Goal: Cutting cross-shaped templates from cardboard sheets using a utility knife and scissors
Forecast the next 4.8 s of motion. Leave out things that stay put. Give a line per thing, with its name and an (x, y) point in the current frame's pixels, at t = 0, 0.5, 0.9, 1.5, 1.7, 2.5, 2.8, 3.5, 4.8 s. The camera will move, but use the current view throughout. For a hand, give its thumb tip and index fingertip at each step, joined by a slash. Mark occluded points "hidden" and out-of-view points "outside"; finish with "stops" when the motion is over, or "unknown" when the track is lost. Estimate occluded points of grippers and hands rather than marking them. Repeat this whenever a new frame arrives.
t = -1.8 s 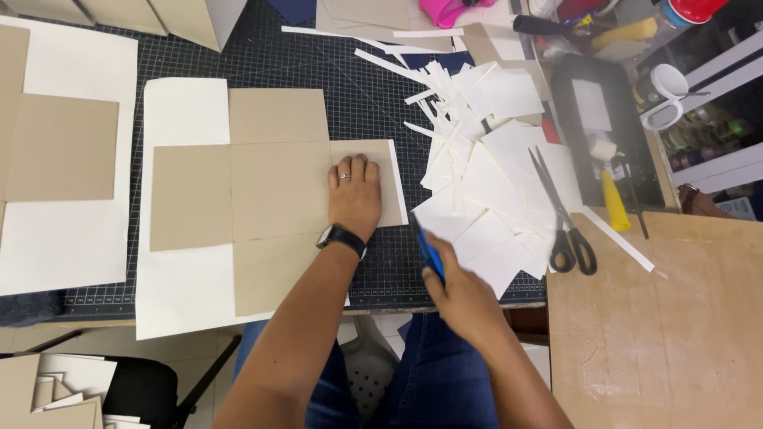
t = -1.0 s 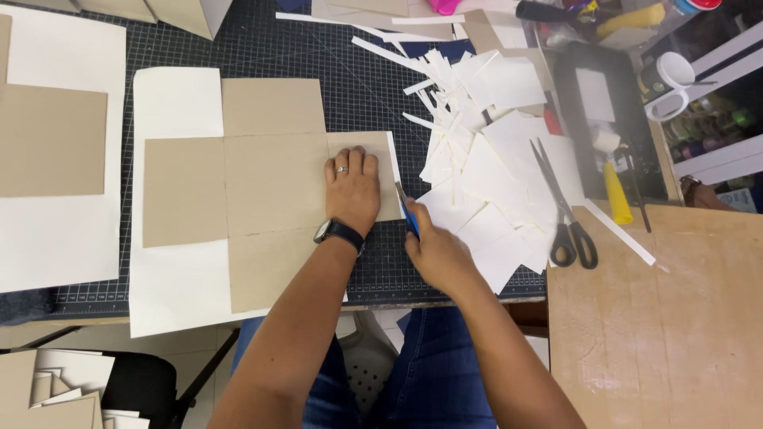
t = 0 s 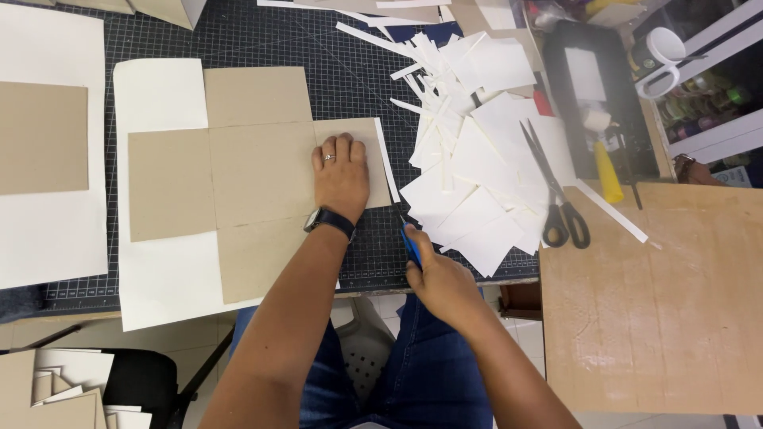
blue utility knife: (411, 244) (393, 151) (388, 146) (392, 177) (394, 187) (418, 155) (386, 145) (384, 148) (455, 185)
right hand: (412, 268)/(408, 236) (390, 165)/(391, 138) (384, 165)/(382, 138) (396, 199)/(391, 174) (397, 210)/(393, 182) (410, 178)/(413, 150) (384, 160)/(384, 133) (385, 161)/(382, 137) (450, 206)/(453, 175)

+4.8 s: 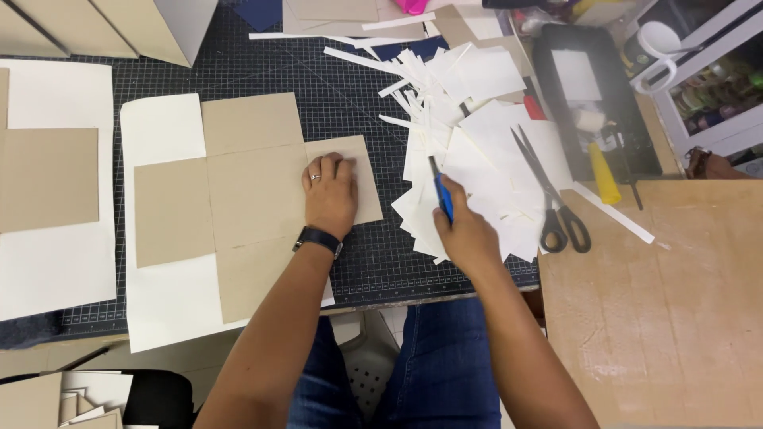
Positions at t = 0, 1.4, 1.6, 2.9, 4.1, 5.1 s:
blue utility knife: (444, 194) (330, 244) (327, 241) (322, 236) (363, 280) (404, 190)
cross-shaped cardboard template: (261, 194) (302, 155) (297, 153) (297, 153) (297, 153) (292, 170)
white paper square offcut: hidden (316, 252) (316, 252) (316, 252) (316, 252) (353, 256)
left hand: (353, 179)/(351, 166) (296, 213)/(294, 198) (298, 212)/(295, 199) (295, 211)/(291, 200) (296, 210)/(292, 198) (254, 232)/(232, 213)
right hand: (439, 215)/(442, 185) (330, 265)/(328, 226) (328, 263)/(326, 225) (336, 256)/(325, 226) (376, 307)/(365, 273) (404, 184)/(420, 159)

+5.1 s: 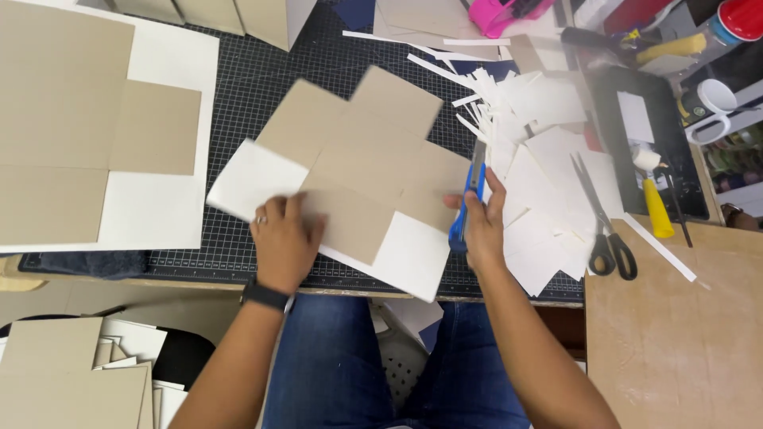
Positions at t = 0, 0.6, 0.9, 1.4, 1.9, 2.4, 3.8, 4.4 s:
blue utility knife: (470, 200) (427, 230) (422, 229) (417, 231) (419, 243) (430, 248) (419, 249) (420, 272)
white paper square offcut: (411, 255) (450, 224) (443, 227) stops
left hand: (320, 218)/(302, 196) (394, 232)/(394, 218) (399, 227)/(398, 212) stops
right hand: (473, 194)/(489, 173) (424, 247)/(429, 216) (422, 248)/(424, 217) (419, 246)/(418, 221) (425, 267)/(421, 240) (429, 269)/(432, 239) (423, 270)/(419, 245) (421, 300)/(421, 269)

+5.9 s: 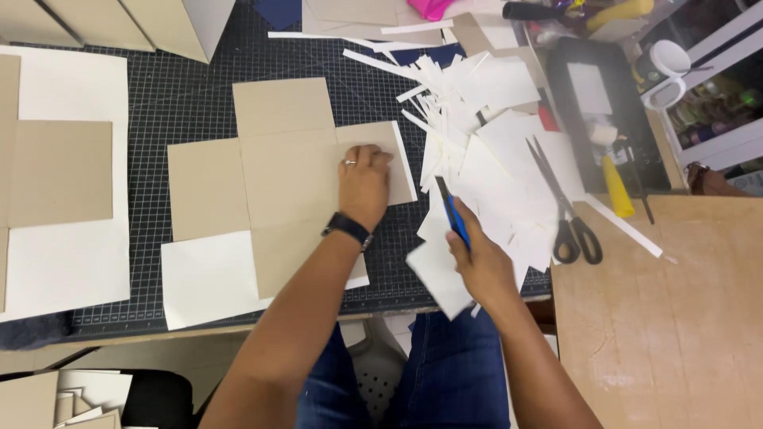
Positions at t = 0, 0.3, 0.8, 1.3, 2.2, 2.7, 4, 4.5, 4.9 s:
blue utility knife: (454, 217) (415, 148) (407, 147) (408, 163) (422, 214) (424, 229) (432, 268) (341, 271) (336, 263)
cross-shaped cardboard template: (293, 176) (293, 176) (293, 176) (293, 176) (293, 176) (293, 176) (310, 175) (332, 172) (329, 166)
white paper square offcut: (210, 278) (210, 278) (210, 278) (210, 278) (210, 278) (210, 278) (243, 282) (324, 277) (323, 274)
thin white paper strip: hidden hidden hidden hidden hidden hidden (349, 300) (379, 279) (369, 284)
left hand: (385, 171)/(389, 161) (387, 167)/(384, 158) (387, 166)/(384, 158) (387, 167)/(383, 158) (386, 165)/(382, 157) (386, 166)/(382, 158) (327, 280)/(325, 260) (305, 246)/(301, 229) (305, 244)/(301, 228)
right hand: (450, 236)/(455, 202) (410, 163)/(413, 134) (407, 159)/(405, 134) (409, 178)/(405, 156) (425, 237)/(421, 213) (427, 251)/(423, 226) (426, 286)/(433, 251) (340, 293)/(339, 253) (338, 288)/(335, 248)

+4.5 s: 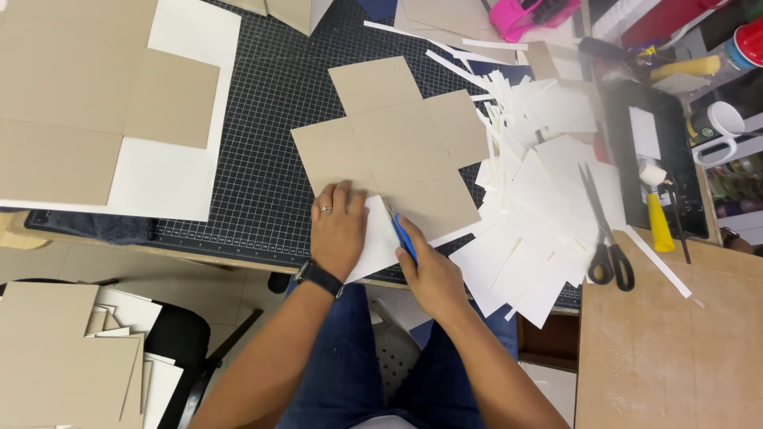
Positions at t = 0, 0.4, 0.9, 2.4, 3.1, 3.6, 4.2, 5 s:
blue utility knife: (402, 234) (396, 227) (394, 222) (409, 259) (432, 293) (429, 254) (554, 252) (503, 225)
cross-shaped cardboard template: (399, 150) (397, 146) (397, 146) (397, 146) (397, 146) (397, 146) (397, 146) (374, 173)
white paper square offcut: (377, 241) (377, 238) (377, 238) (377, 238) (376, 235) (374, 249) (490, 257) (472, 272)
thin white paper strip: (454, 235) (446, 237) (446, 237) (446, 237) (446, 237) (446, 237) (446, 237) (484, 222)
left hand: (364, 210)/(364, 194) (364, 208)/(364, 194) (364, 208)/(362, 194) (366, 207)/(361, 193) (385, 274)/(373, 212) (351, 265)/(357, 269) (390, 233)/(400, 216) (335, 240)/(297, 199)
right hand: (399, 252)/(401, 218) (395, 249)/(397, 214) (400, 244)/(396, 215) (419, 283)/(412, 254) (438, 321)/(431, 287) (426, 278)/(428, 244) (509, 265)/(576, 239) (490, 228)/(521, 212)

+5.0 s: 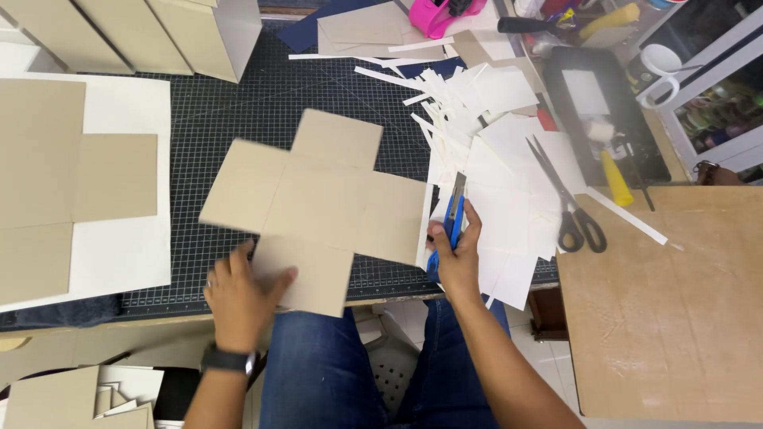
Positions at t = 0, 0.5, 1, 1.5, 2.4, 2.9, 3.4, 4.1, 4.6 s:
blue utility knife: (452, 222) (433, 206) (418, 182) (407, 179) (408, 197) (412, 222) (417, 242) (432, 266) (470, 205)
cross-shaped cardboard template: (320, 200) (310, 218) (300, 207) stops
thin white paper strip: (424, 225) (417, 210) (405, 188) (399, 186) (399, 186) (399, 186) (399, 186) (418, 203) hidden
left hand: (293, 275)/(249, 244) (397, 238)/(397, 209) (396, 214)/(389, 191) (390, 207)/(386, 193) (390, 205)/(386, 192) (388, 205)/(385, 192) (388, 206)/(386, 192) (383, 204)/(383, 195) (366, 307)/(361, 254)
right hand: (439, 228)/(467, 205) (425, 216)/(435, 191) (414, 194)/(420, 171) (403, 189)/(404, 166) (410, 213)/(407, 192) (410, 240)/(411, 218) (418, 264)/(417, 240) (427, 288)/(426, 259) (463, 222)/(466, 189)

